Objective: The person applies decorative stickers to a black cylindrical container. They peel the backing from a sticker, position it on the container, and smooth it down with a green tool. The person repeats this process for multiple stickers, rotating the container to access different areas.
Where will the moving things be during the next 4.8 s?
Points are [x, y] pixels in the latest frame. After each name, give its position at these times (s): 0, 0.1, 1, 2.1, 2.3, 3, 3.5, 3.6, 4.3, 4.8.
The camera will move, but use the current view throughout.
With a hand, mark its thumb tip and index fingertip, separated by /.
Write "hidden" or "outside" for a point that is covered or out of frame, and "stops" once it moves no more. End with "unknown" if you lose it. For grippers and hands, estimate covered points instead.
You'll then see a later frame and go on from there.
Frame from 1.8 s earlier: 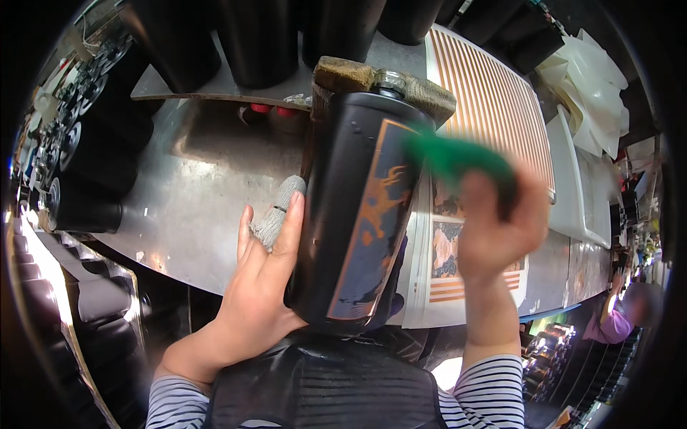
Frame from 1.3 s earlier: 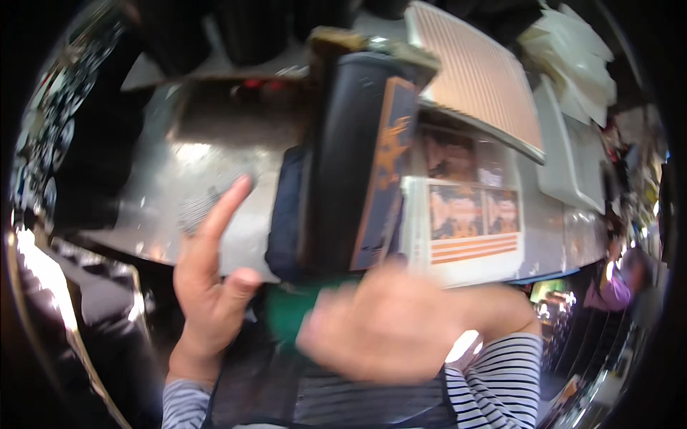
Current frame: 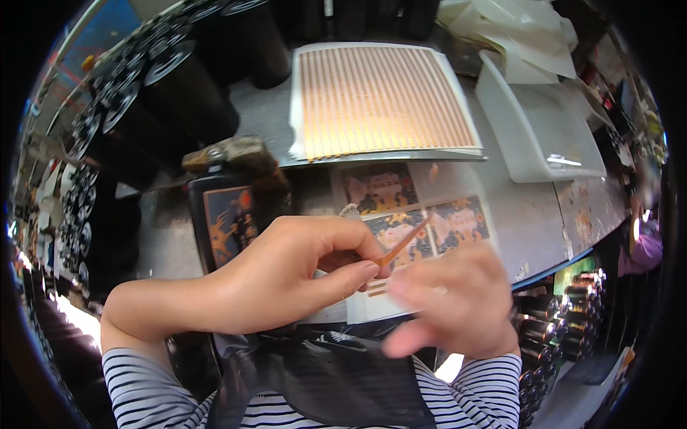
black bottle with dragon label: [223, 220] [223, 220] [223, 220] [224, 239] [228, 243] [249, 244] [245, 234] [238, 227] [247, 243] [234, 225]
green plastic scraper: [366, 314] [386, 309] [262, 244] [269, 222] [270, 221] [274, 218] [364, 201] [378, 199] [377, 204] [371, 217]
thin orange sticker strip: [404, 242] [368, 260] [226, 205] [231, 193] [231, 193] [254, 189] [264, 199] [272, 195] [269, 194] [265, 194]
left hand: [373, 275]/[378, 268] [341, 289]/[349, 278] [187, 205]/[195, 210] [195, 183]/[200, 159] [197, 186]/[203, 163] [227, 239]/[219, 195] [253, 240]/[268, 198] [268, 239]/[279, 194] [229, 244]/[221, 193] [264, 242]/[267, 197]
right hand: [388, 318]/[396, 278] [348, 258]/[345, 198] [238, 200]/[245, 196] [248, 190]/[262, 184] [250, 190]/[265, 183] [254, 171]/[265, 181] [333, 142]/[333, 167] [341, 145]/[336, 165] [339, 170]/[350, 171] [337, 179]/[343, 181]

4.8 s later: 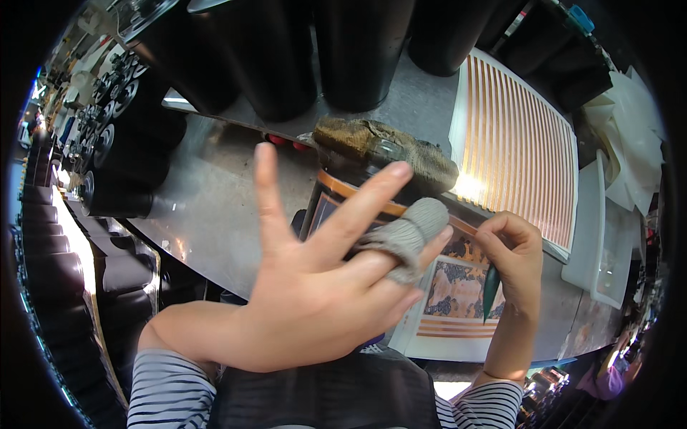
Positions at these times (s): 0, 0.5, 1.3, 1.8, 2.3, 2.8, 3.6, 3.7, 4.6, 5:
black bottle with dragon label: [343, 231] [346, 264] [349, 257] [352, 283] [341, 266] [348, 276] [350, 274] [349, 275] [347, 281] [345, 267]
green plastic scraper: [491, 292] [494, 300] [477, 295] [474, 295] [449, 306] [452, 294] [431, 299] [431, 300] [391, 358] [410, 353]
thin orange sticker strip: [397, 209] [395, 205] [403, 201] [433, 221] [381, 198] [365, 197] [400, 210] [402, 211] [409, 207] [387, 204]
left hand: [398, 289]/[430, 241] [355, 280]/[328, 170] [378, 305]/[323, 164] [348, 268]/[403, 232] [343, 265]/[318, 166] [351, 262]/[421, 227] [335, 255]/[388, 214] [330, 255]/[389, 219] [345, 267]/[401, 214] [329, 265]/[350, 185]
right hand: [477, 235]/[479, 237] [488, 235]/[489, 238] [474, 226]/[475, 231] [464, 223]/[451, 223] [441, 226]/[443, 228] [447, 212]/[432, 216] [416, 214]/[419, 218] [416, 213]/[419, 218] [395, 293]/[410, 243] [387, 303]/[409, 236]

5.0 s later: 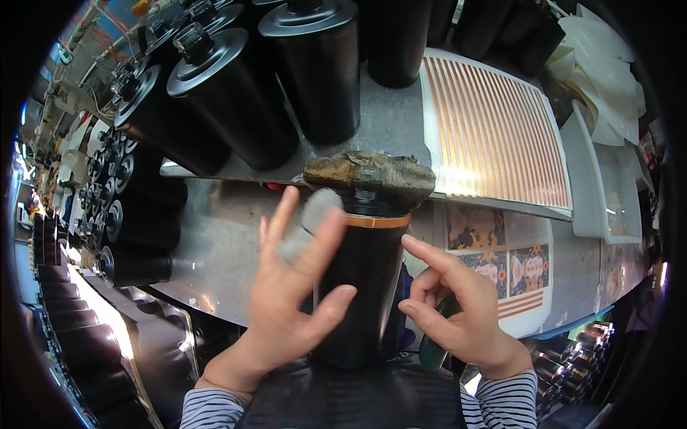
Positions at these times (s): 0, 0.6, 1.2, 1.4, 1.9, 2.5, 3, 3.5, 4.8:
black bottle with dragon label: [360, 284] [355, 274] [363, 288] [362, 291] [347, 276] [325, 253] stops
green plastic scraper: [435, 343] [443, 244] [447, 247] [437, 247] [427, 295] hidden hidden [402, 406] hidden
thin orange sticker strip: [376, 222] [368, 208] [346, 220] [375, 216] [375, 211] stops
thin orange sticker strip: [521, 310] [521, 310] [521, 310] [521, 310] [521, 310] [475, 325] [467, 365] [364, 377] [358, 353]
left hand: [344, 286]/[342, 215] [353, 276]/[312, 191] [355, 281]/[399, 239] [381, 274]/[412, 231] [328, 273]/[322, 212] [380, 394]/[404, 378] [425, 381]/[430, 376] [340, 371]/[332, 372] [342, 374]/[358, 370]
right hand: [404, 306]/[406, 243] [452, 234]/[455, 218] [451, 244]/[466, 229] [442, 226]/[446, 217] [435, 301]/[442, 279] [453, 348]/[455, 338] [427, 396]/[432, 388] [377, 376]/[383, 370] [374, 353]/[396, 348]

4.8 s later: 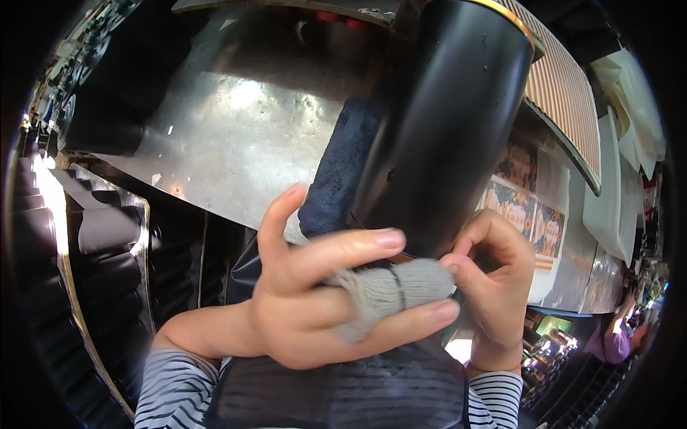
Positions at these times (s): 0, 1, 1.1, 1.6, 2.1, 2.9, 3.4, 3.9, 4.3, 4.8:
black bottle with dragon label: [445, 129] [428, 129] [433, 103] [426, 133] [425, 133] [436, 141] [429, 139] [428, 139] [430, 141] [429, 146]
green plastic scraper: hidden [462, 305] [466, 308] [464, 318] stops
thin orange sticker strip: [505, 13] [507, 38] [486, 20] [494, 26] [509, 38] hidden hidden [514, 41] [517, 42] [520, 44]
thin orange sticker strip: [401, 257] [402, 251] [401, 251] [400, 256] [379, 249] [414, 255] [406, 250] [427, 255] [408, 253] [384, 249]
left hand: [371, 292]/[412, 281] [400, 273]/[437, 264] [404, 254]/[447, 216] [402, 250]/[363, 119] [381, 279]/[416, 271] [365, 284]/[398, 268] [386, 241]/[400, 154] [369, 283]/[406, 274] [391, 235]/[404, 160] [366, 284]/[408, 276]
right hand: [427, 260]/[456, 259] [460, 222]/[445, 238] [452, 236]/[444, 245] [435, 260]/[439, 255] [446, 246]/[441, 251] [440, 260]/[444, 253] [447, 252]/[444, 246] [445, 250]/[442, 249] [447, 255]/[445, 249] [452, 248]/[445, 253]

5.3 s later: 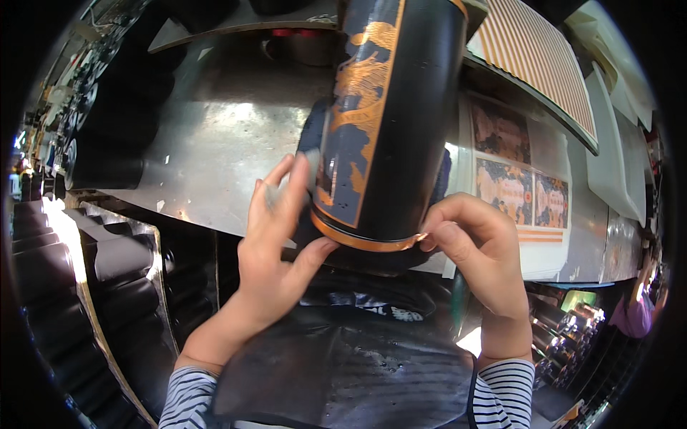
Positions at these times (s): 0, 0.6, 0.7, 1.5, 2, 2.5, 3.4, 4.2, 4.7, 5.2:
black bottle with dragon label: [389, 123] [385, 114] [392, 127] [378, 126] [370, 131] [381, 115] [368, 123] [379, 125] [391, 122] [376, 118]
green plastic scraper: [459, 302] [462, 298] [458, 304] [460, 311] [453, 322] [481, 294] [423, 256] [413, 274] [420, 270] [425, 277]
thin orange sticker strip: [459, 6] hidden hidden hidden hidden outside hidden hidden hidden hidden
thin orange sticker strip: [370, 245] [381, 246] [382, 247] [374, 250] [340, 250] [367, 246] [346, 243] [352, 245] [371, 249] [353, 242]
left hand: [337, 250]/[308, 173] [395, 258]/[414, 223] [387, 246]/[358, 149] [364, 233]/[351, 157] [362, 280]/[389, 265] [378, 247]/[336, 107] [363, 225]/[308, 104] [384, 238]/[329, 81] [388, 255]/[342, 76] [360, 238]/[288, 106]
right hand: [435, 226]/[427, 232] [438, 228]/[429, 234] [426, 239]/[427, 238] [422, 250]/[420, 243] [414, 262]/[423, 251] [458, 222]/[454, 215] [433, 252]/[445, 236] [435, 268]/[448, 244] [435, 266]/[449, 243] [449, 259]/[464, 243]

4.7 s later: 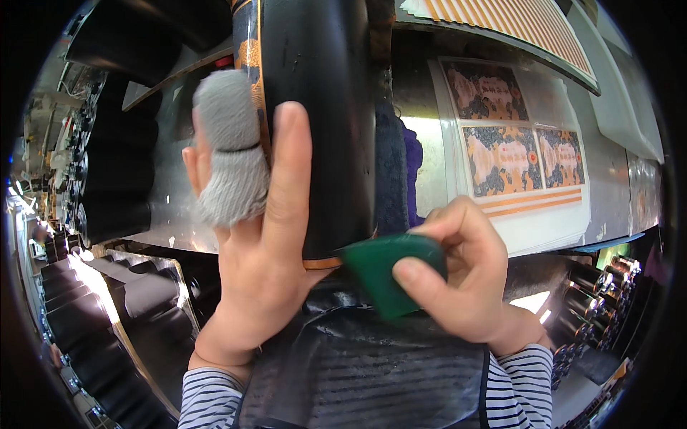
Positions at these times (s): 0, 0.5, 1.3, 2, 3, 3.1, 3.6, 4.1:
black bottle with dragon label: [317, 129] [308, 126] [300, 114] [580, 325] hidden hidden hidden hidden
green plastic scraper: [391, 272] [399, 278] [321, 25] [582, 373] [580, 269] [583, 257] [580, 208] [581, 209]
thin orange sticker strip: hidden hidden [261, 16] [600, 337] hidden hidden hidden hidden
thin orange sticker strip: [322, 263] [314, 255] [331, 229] [547, 311] hidden hidden hidden hidden
plain black bottle: [116, 220] [116, 220] [116, 220] [116, 220] [116, 220] [116, 220] [116, 220] [169, 181]
left hand: [363, 258]/[237, 110] [326, 247]/[221, 144] [320, 313]/[329, 264] [181, 116]/[195, 52] [264, 149]/[276, 116] [209, 178]/[213, 150] [110, 206]/[95, 228] [101, 211]/[148, 148]
right hand: [406, 266]/[422, 238] [423, 256]/[441, 235] outside [609, 344]/[600, 343] [601, 253]/[599, 248] [605, 228]/[601, 224] [590, 149]/[579, 149] [585, 167]/[596, 169]

